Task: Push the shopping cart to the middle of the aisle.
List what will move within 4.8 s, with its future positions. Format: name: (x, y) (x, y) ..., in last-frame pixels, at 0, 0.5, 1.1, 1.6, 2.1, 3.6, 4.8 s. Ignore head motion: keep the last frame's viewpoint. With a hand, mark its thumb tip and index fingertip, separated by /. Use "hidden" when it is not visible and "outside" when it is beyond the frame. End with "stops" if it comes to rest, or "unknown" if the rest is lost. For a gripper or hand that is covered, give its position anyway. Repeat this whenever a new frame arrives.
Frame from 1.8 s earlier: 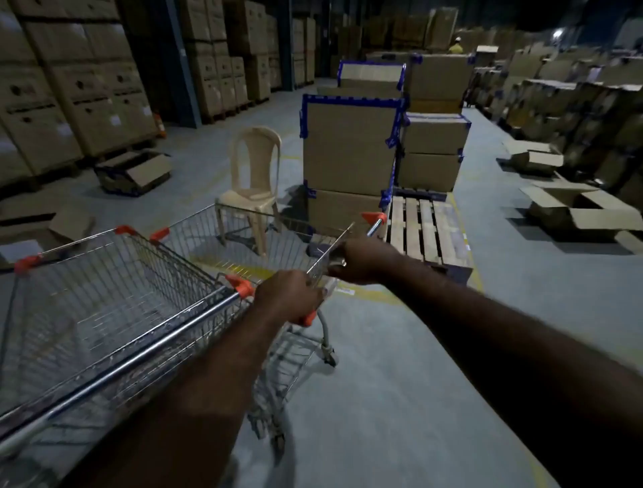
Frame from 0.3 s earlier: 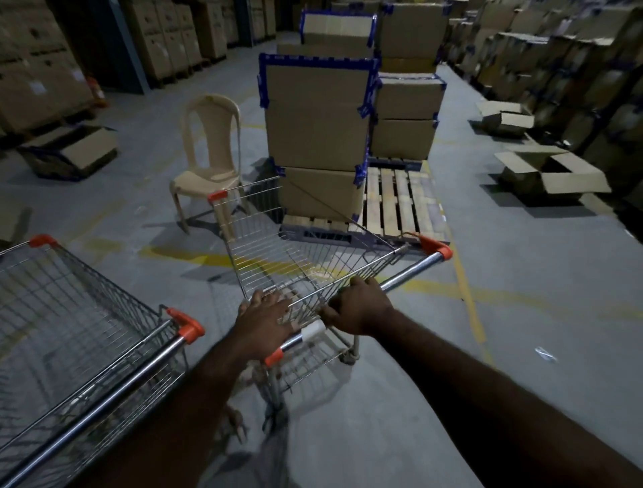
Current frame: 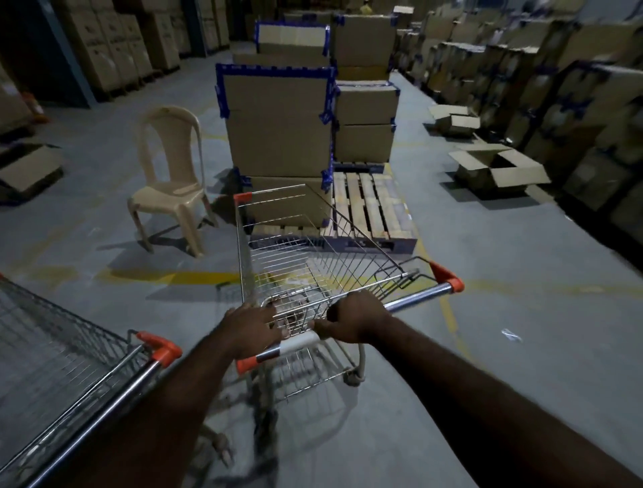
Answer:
wire shopping cart with red front-left corner: (306, 272) (361, 284) (450, 312) (579, 379) outside hidden hidden
left hand: (289, 328)/(279, 312) (358, 339)/(340, 347) (420, 388)/(409, 369) (534, 449)/(536, 419) outside unknown
right hand: (309, 321)/(343, 329) (370, 337)/(403, 358) (467, 394)/(492, 404) (595, 486)/(619, 480) outside unknown

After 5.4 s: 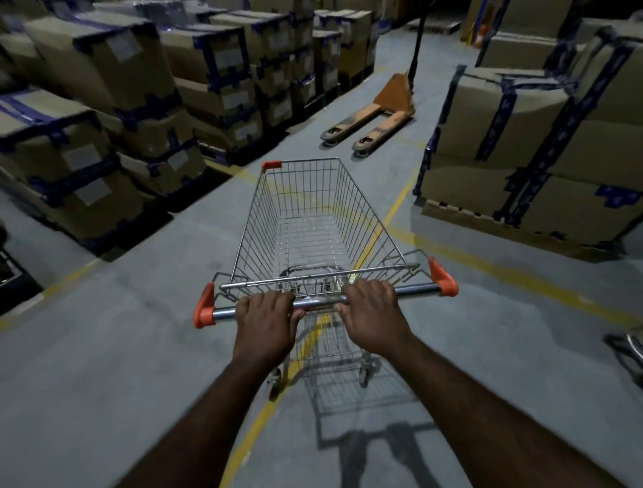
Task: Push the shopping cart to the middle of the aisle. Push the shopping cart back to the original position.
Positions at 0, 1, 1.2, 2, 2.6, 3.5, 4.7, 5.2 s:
wire shopping cart with red front-left corner: (311, 250) (340, 134) (339, 119) (302, 94) (296, 77) (312, 69) hidden hidden
left hand: (298, 311)/(291, 304) (347, 170)/(339, 170) (344, 155)/(336, 155) (331, 105)/(326, 106) (321, 87)/(319, 88) (305, 85)/(291, 76) outside outside
right hand: (338, 305)/(347, 296) (368, 162)/(369, 162) (363, 147)/(364, 148) (331, 98)/(336, 106) (320, 82)/(324, 89) (304, 80)/(291, 79) outside outside

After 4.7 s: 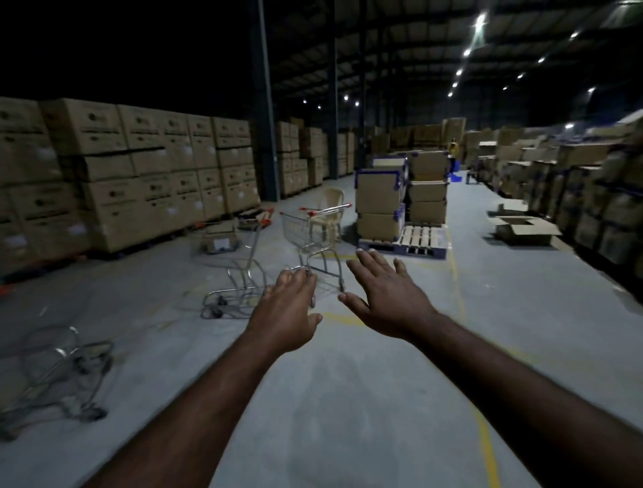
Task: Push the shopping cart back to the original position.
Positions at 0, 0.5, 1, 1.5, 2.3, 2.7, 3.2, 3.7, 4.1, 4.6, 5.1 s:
wire shopping cart with two red front corners: (313, 233) (313, 233) (313, 233) (313, 233) (313, 233) (313, 233) (309, 234) (309, 237) (314, 236) (330, 234) (347, 234)
left hand: (322, 310)/(313, 267) (368, 238)/(359, 212) (352, 212)/(346, 194) (354, 198)/(350, 184) (343, 195)/(338, 186) (335, 200)/(330, 195) (332, 204)/(325, 210) (329, 205)/(322, 213) (326, 210)/(320, 212) (329, 206)/(323, 215) (336, 208)/(330, 217)
right hand: (341, 290)/(348, 254) (375, 232)/(375, 212) (359, 206)/(361, 192) (355, 192)/(358, 181) (347, 187)/(347, 181) (339, 194)/(338, 191) (331, 205)/(331, 207) (327, 207)/(328, 210) (327, 207)/(329, 210) (333, 209)/(338, 213) (339, 210)/(345, 215)

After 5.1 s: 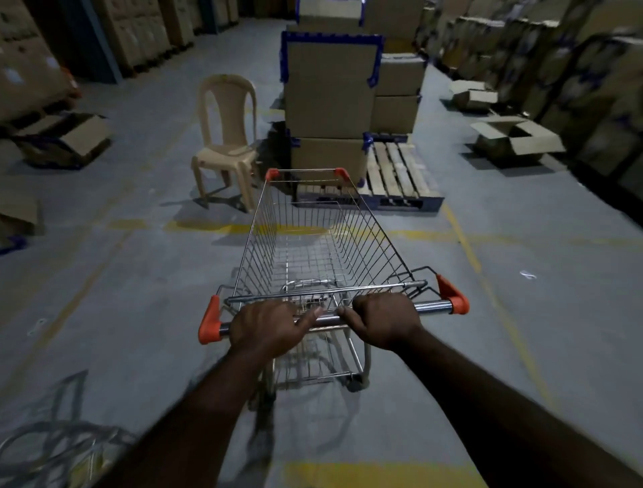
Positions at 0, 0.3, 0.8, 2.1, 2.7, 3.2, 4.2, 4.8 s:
wire shopping cart with two red front corners: (313, 264) (357, 273) (455, 325) outside hidden hidden hidden hidden
left hand: (323, 309)/(288, 319) (364, 327)/(322, 329) (476, 414)/(417, 387) outside unknown
right hand: (337, 307)/(360, 314) (375, 338)/(406, 341) (492, 438)/(525, 446) outside unknown

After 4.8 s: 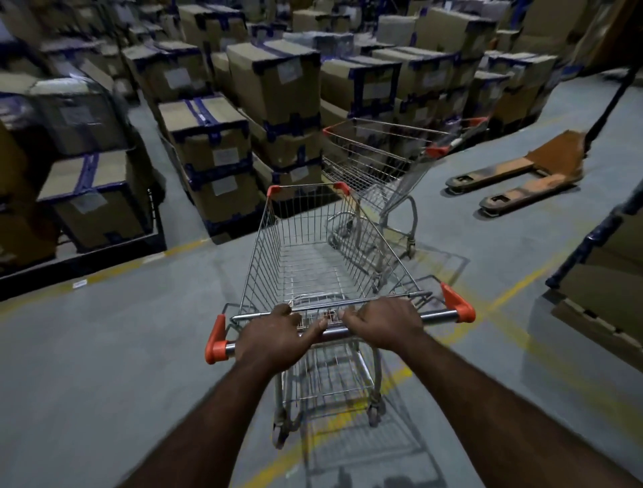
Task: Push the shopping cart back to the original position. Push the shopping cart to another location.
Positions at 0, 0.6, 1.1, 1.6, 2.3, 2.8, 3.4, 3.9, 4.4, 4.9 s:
wire shopping cart with two red front corners: (316, 277) (324, 198) (324, 168) (326, 159) (321, 169) stops
left hand: (326, 319)/(299, 315) (342, 203)/(320, 218) (340, 164)/(322, 180) (343, 151)/(322, 162) (321, 155)/(309, 153) (255, 219)/(224, 205) unknown
right hand: (340, 310)/(362, 319) (347, 202)/(365, 218) (345, 165)/(362, 180) (346, 152)/(355, 167) (325, 148)/(321, 145) (253, 208)/(227, 197) unknown

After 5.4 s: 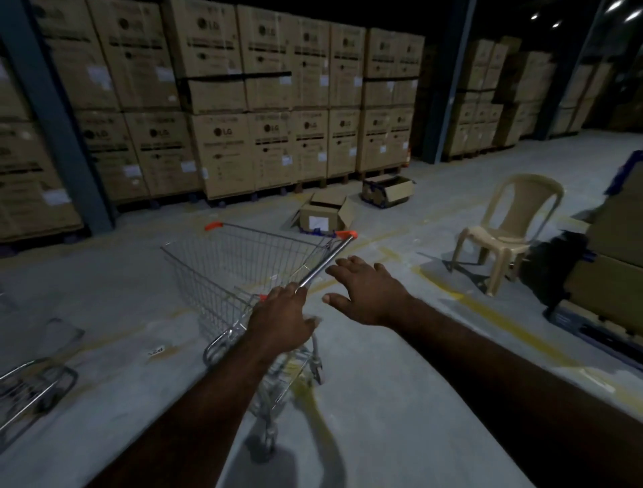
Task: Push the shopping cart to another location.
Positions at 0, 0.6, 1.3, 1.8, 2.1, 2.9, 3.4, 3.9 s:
wire shopping cart with red front-right corner: (251, 282) (263, 251) (294, 249) (291, 265) (279, 287) (227, 359) outside outside
left hand: (318, 318)/(305, 286) (311, 277)/(295, 286) (309, 273)/(288, 285) (314, 286)/(289, 307) (306, 310)/(282, 333) (288, 363)/(244, 431) (232, 452)/outside outside
right hand: (325, 293)/(328, 262) (312, 262)/(309, 251) (320, 265)/(309, 267) (322, 277)/(305, 279) (314, 296)/(292, 299) (276, 372)/(246, 378) (205, 470)/(165, 477) outside

